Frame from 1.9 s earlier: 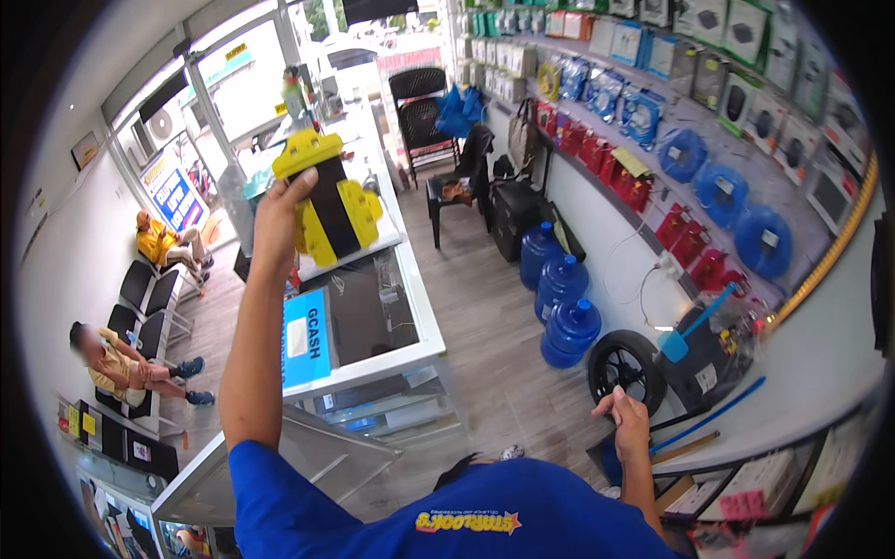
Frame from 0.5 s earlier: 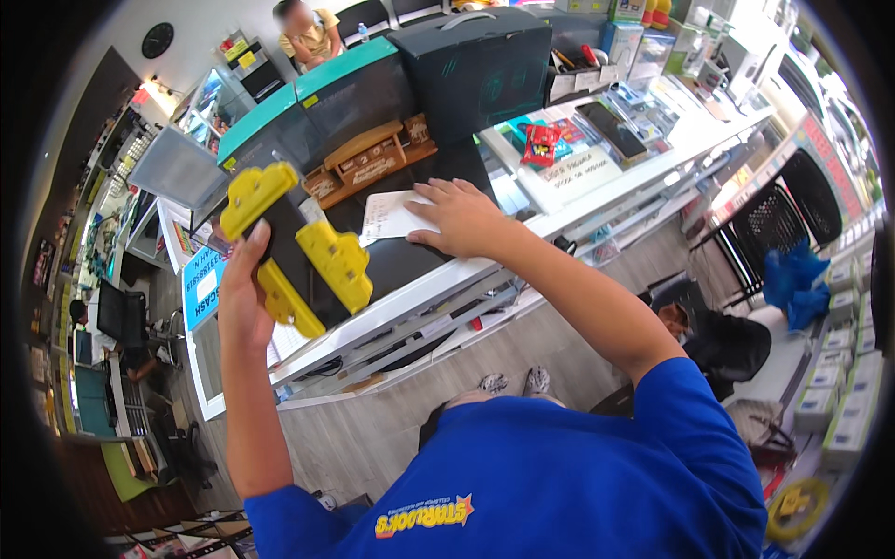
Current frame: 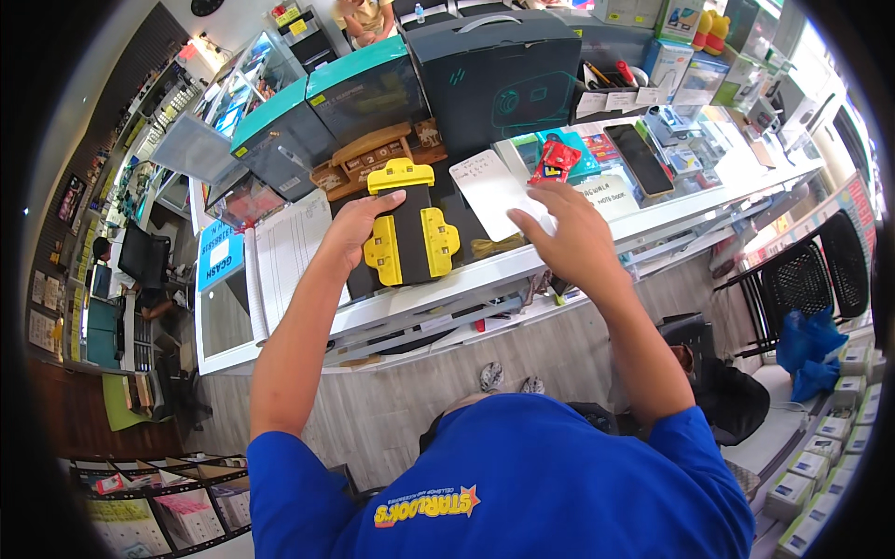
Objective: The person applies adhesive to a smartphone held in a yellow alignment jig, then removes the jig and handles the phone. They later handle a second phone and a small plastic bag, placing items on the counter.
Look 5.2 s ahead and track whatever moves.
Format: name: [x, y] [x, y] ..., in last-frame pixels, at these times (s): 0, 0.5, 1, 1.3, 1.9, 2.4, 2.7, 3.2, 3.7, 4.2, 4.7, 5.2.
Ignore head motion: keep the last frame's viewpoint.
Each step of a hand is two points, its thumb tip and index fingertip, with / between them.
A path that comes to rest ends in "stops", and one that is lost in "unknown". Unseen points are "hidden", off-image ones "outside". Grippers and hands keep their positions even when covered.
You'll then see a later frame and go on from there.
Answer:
yellow alignment jig with phone: [410, 226] [382, 240] [400, 225] stops
black smartphone: hidden hidden [801, 148] [784, 144] [804, 171] [763, 273] [757, 277] [702, 237] [667, 203] [675, 220] hidden hidden
left hand: [401, 194]/[400, 201] [367, 211]/[345, 233] [345, 190]/[371, 185] [515, 193]/[517, 189] [644, 230]/[600, 227] [621, 237]/[618, 223] [557, 265]/[581, 252] [618, 335]/[603, 310] [575, 326]/[583, 276] [553, 327]/[548, 303] [385, 435]/[399, 431] [260, 516]/[260, 494]
right hand: [518, 215]/[540, 194] [618, 247]/[614, 243] [767, 188]/[766, 189] [782, 149]/[787, 158] [799, 176]/[795, 166] [765, 282]/[749, 273] [766, 285]/[737, 272] [701, 227]/[681, 233] [668, 201]/[661, 197] [676, 210]/[674, 203] [549, 337]/[539, 329] [281, 467]/[285, 469]

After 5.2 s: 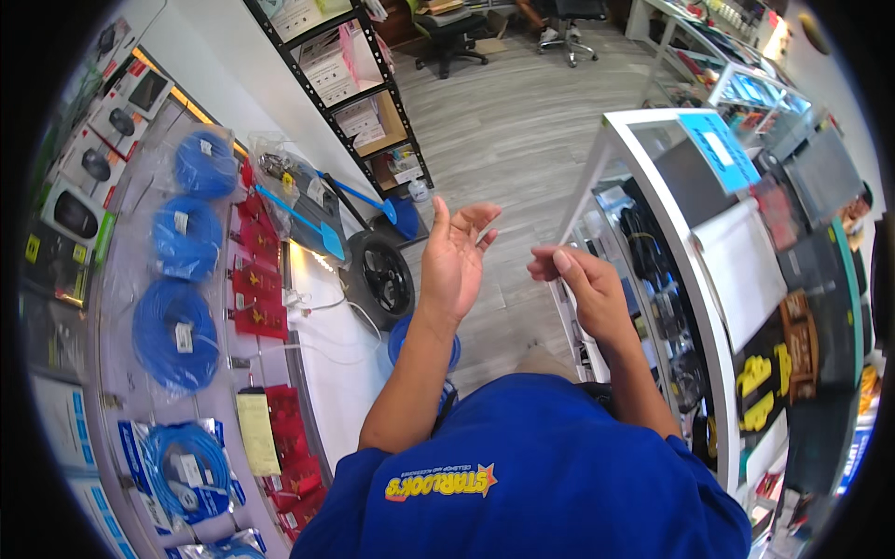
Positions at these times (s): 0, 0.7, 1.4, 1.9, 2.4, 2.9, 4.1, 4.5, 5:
small dark spray bottle: hidden hidden hidden hidden hidden outside [756, 54] [762, 53] [711, 5]
left hand: [437, 200]/[483, 207] [382, 59]/[389, 52] outside outside outside outside [670, 9]/[673, 15] [693, 13]/[693, 18] [689, 20]/[694, 27]
right hand: [556, 258]/[535, 250] [405, 37]/[392, 49] outside outside outside outside [754, 58]/[758, 60] [759, 53]/[765, 54] [701, 27]/[702, 30]

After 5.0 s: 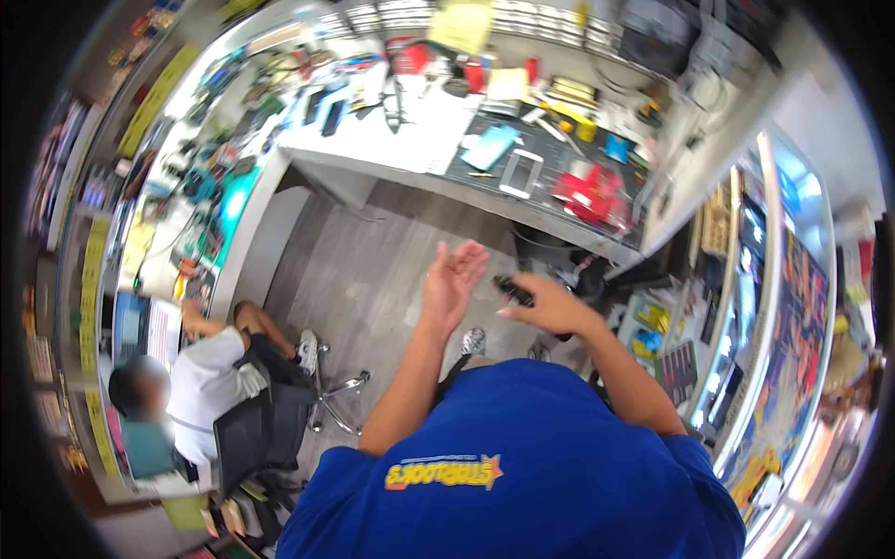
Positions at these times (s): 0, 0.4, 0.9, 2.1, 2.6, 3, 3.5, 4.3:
small dark spray bottle: [515, 291] [372, 314] [417, 312] hidden hidden hidden hidden hidden
left hand: [439, 247]/[468, 247] [396, 284]/[409, 290] [419, 269]/[423, 279] [520, 222]/[538, 227] [499, 207]/[499, 145] [297, 201]/[356, 117] [275, 209]/[309, 146] [244, 266]/[279, 201]
right hand: [503, 308]/[509, 287] [405, 323]/[416, 310] [418, 312]/[431, 303] [689, 212]/[700, 175] [489, 158]/[500, 101] [360, 165]/[354, 141] [293, 149]/[288, 118] [282, 161]/[257, 234]

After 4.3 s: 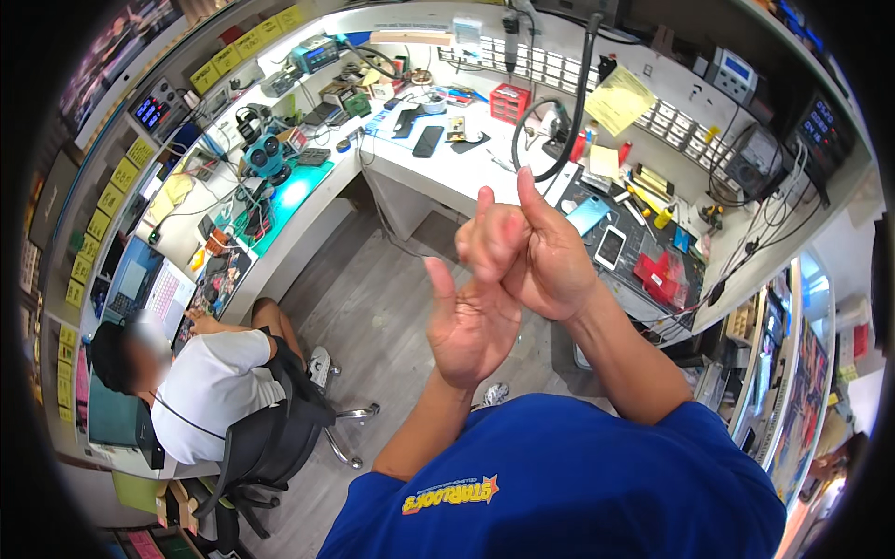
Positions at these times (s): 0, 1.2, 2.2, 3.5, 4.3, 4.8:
left hand: [424, 264]/[506, 208] [507, 220]/[577, 179] [518, 238]/[588, 196] [427, 250]/[524, 146] [430, 257]/[537, 150] [450, 269]/[545, 151]
right hand: [530, 169]/[480, 233] [595, 206]/[540, 205] [611, 215]/[554, 226] [537, 194]/[495, 190] [542, 201]/[503, 196] [549, 200]/[510, 201]

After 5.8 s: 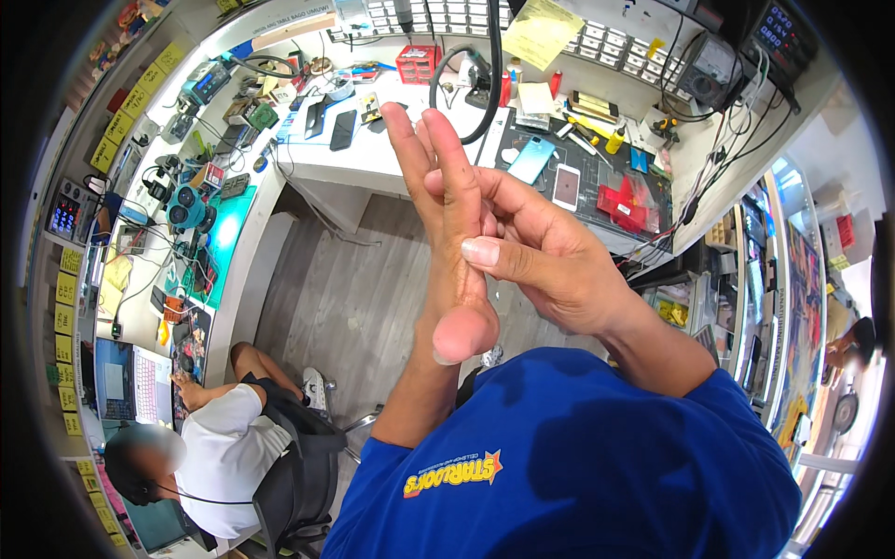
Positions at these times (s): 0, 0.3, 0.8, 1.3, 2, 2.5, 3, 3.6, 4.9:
left hand: [476, 382]/[426, 110] [447, 423]/[447, 115] [463, 416]/[461, 116] [545, 391]/[445, 110] [581, 362]/[517, 105] [645, 405]/[663, 150] [702, 504]/[811, 324] unknown
right hand: [470, 249]/[439, 181] [491, 211]/[460, 160] [508, 272]/[489, 247] [505, 279]/[495, 249] [542, 265]/[538, 234] [640, 302]/[653, 280] [727, 411]/[749, 404] [744, 491]/[765, 492] [753, 425]/[780, 420]

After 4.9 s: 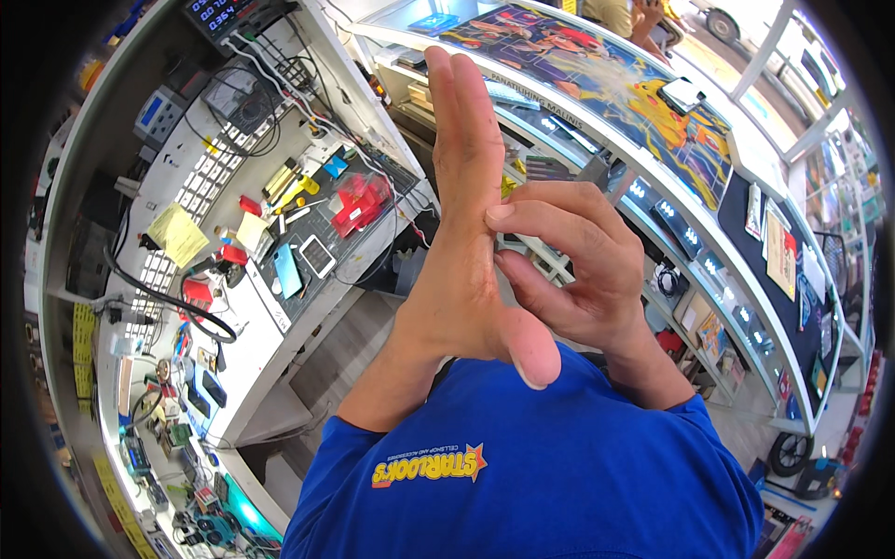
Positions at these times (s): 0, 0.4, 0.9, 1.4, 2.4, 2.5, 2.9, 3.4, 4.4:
right hand: [503, 261]/[500, 228] [509, 252]/[502, 211] [568, 258]/[580, 211] [595, 266]/[609, 224] [598, 252]/[607, 200] [598, 250]/[607, 197] [584, 247]/[594, 192] [567, 243]/[575, 188] [580, 217]/[584, 182]

